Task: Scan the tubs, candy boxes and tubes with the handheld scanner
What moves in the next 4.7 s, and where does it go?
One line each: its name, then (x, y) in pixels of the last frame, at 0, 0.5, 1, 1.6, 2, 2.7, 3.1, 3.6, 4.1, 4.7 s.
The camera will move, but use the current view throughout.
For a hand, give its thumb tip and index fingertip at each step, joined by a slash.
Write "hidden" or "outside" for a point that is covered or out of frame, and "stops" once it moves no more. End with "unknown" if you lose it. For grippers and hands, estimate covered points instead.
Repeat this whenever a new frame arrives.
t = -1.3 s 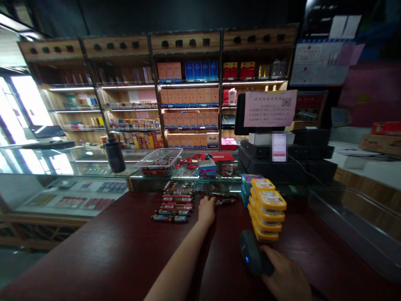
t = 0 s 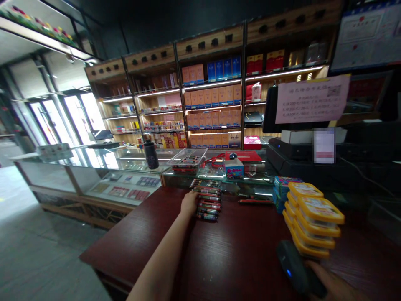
handheld barcode scanner: (296, 267) (297, 267) (296, 267) (277, 260) (279, 261) (320, 271) (309, 266) (302, 270) (304, 273) (300, 266)
candy tube: (204, 217) (207, 215) (243, 215) (244, 221) (245, 221) (256, 202) stops
candy tube: hidden hidden (202, 214) (202, 214) (202, 214) (202, 214) (202, 214) (203, 216) (203, 219) (247, 221)
left hand: (196, 199)/(201, 195) (202, 201)/(207, 197) (234, 227)/(236, 225) (239, 232)/(238, 231) (238, 233)/(238, 229) (244, 205)/(243, 202) (238, 210)/(240, 209) (190, 214)/(195, 210) (187, 222)/(193, 218) (235, 231)/(236, 228)

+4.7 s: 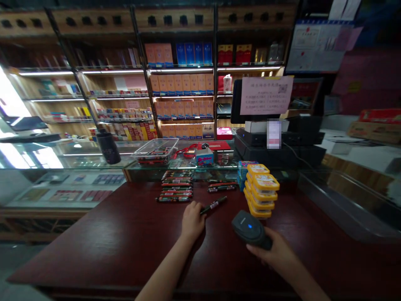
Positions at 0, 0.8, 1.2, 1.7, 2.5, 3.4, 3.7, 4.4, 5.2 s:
handheld barcode scanner: (250, 230) (249, 230) (250, 230) (248, 233) (253, 231) (257, 235) (255, 234) (240, 232) (250, 232)
candy tube: (214, 205) (215, 206) (215, 203) (214, 204) (224, 191) stops
candy tube: (174, 200) (174, 200) (174, 200) (174, 200) (174, 200) (174, 209) (179, 208) (208, 205) (211, 207)
left hand: (203, 215)/(204, 212) (203, 216)/(204, 213) (202, 214)/(204, 211) (202, 215)/(204, 211) (211, 194)/(210, 188) (162, 212)/(166, 200) (165, 212)/(171, 207) (199, 214)/(201, 210) (200, 212)/(202, 210)
right hand: (248, 245)/(248, 238) (245, 244)/(246, 239) (245, 244)/(250, 241) (246, 247)/(246, 239) (264, 242)/(259, 229) (263, 244)/(262, 232) (262, 244)/(261, 233) (235, 245)/(239, 244) (261, 241)/(257, 230)

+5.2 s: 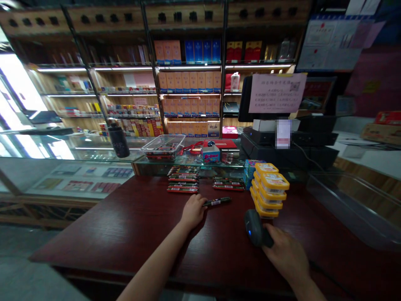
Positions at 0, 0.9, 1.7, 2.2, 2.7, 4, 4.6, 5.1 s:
handheld barcode scanner: (256, 229) (259, 230) (259, 230) (248, 230) (247, 230) (255, 230) (256, 228) (252, 228)
candy tube: (217, 202) (228, 190) stops
candy tube: (182, 191) (184, 191) (208, 201) (215, 202) (215, 201) (230, 195) stops
candy tube: hidden hidden (182, 188) (182, 188) (182, 188) (183, 188) (186, 191) (199, 196)
left hand: (206, 207)/(208, 205) (189, 195)/(190, 188) (201, 204)/(202, 201) (208, 209)/(211, 205) (209, 209)/(211, 205) (190, 192)/(190, 188) (173, 196)/(175, 191) (191, 204)/(191, 200)
right hand: (268, 238)/(263, 227) (267, 240)/(265, 232) (267, 238)/(264, 228) (245, 243)/(247, 236) (243, 245)/(245, 240) (266, 239)/(260, 230) (264, 237)/(262, 228) (257, 239)/(255, 232)

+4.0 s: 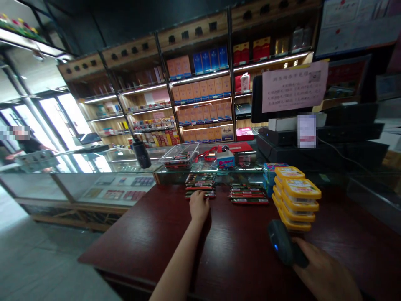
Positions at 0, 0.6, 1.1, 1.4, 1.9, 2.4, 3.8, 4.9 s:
handheld barcode scanner: (283, 244) (284, 242) (278, 242) (257, 240) (252, 237) (263, 241) (279, 239) (273, 242)
candy tube: (200, 196) (204, 198) (217, 203) (217, 204) (217, 204) (218, 204) (251, 205) (252, 206)
candy tube: hidden hidden hidden (195, 205) (195, 205) (195, 205) (195, 205) (211, 206)
left hand: (207, 200)/(207, 195) (191, 204)/(193, 199) (209, 212)/(209, 207) (210, 211)/(210, 210) (209, 210)/(209, 209) (209, 212)/(209, 209) (240, 209)/(235, 199) (203, 212)/(204, 209)
right hand: (297, 257)/(290, 245) (295, 253)/(292, 243) (285, 256)/(282, 247) (253, 258)/(255, 249) (247, 253)/(251, 250) (271, 254)/(270, 249) (293, 251)/(286, 240) (280, 254)/(278, 244)

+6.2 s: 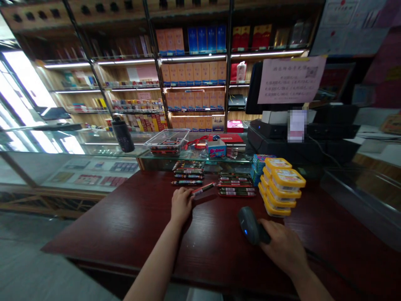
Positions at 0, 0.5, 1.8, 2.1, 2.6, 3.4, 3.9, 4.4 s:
handheld barcode scanner: (252, 227) (257, 223) (256, 225) (254, 226) (238, 222) (251, 228) (257, 223) (257, 223)
candy tube: (204, 190) (241, 198) (238, 198) stops
candy tube: (187, 182) (187, 182) (198, 192) (202, 196) (202, 196) (203, 195) (242, 199) (239, 200)
left hand: (193, 196)/(195, 191) (231, 200)/(233, 195) (192, 195)/(190, 194) (196, 202)/(195, 200) (196, 202)/(196, 201) (195, 201)/(196, 197) (228, 203)/(231, 198) (226, 203)/(224, 196)
right hand: (265, 234)/(258, 224) (269, 233)/(262, 221) (267, 234)/(261, 223) (264, 235)/(259, 226) (234, 237)/(235, 228) (262, 235)/(256, 225) (269, 233)/(263, 221) (269, 232)/(264, 221)

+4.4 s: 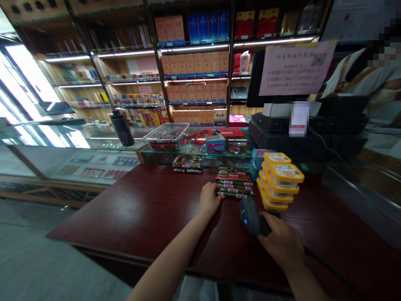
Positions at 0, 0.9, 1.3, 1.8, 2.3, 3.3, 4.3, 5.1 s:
handheld barcode scanner: (252, 217) (254, 220) (253, 218) (251, 218) (238, 218) (256, 215) (262, 221) (261, 220)
candy tube: hidden (189, 166) (188, 165) (204, 188) (200, 187) (218, 202) (226, 204) (226, 204)
candy tube: (187, 171) (187, 171) (187, 171) (187, 171) (187, 171) (187, 171) (188, 171) (188, 179)
left hand: (223, 197)/(220, 191) (181, 170)/(184, 165) (181, 168)/(183, 166) (195, 195)/(197, 192) (193, 196)/(194, 193) (206, 203)/(210, 200) (187, 178)/(188, 176) (178, 184)/(179, 180)
right hand: (263, 226)/(259, 216) (260, 228)/(259, 217) (261, 225)/(258, 215) (260, 226)/(258, 218) (234, 231)/(236, 222) (264, 226)/(263, 216) (267, 229)/(268, 217) (268, 227)/(269, 217)

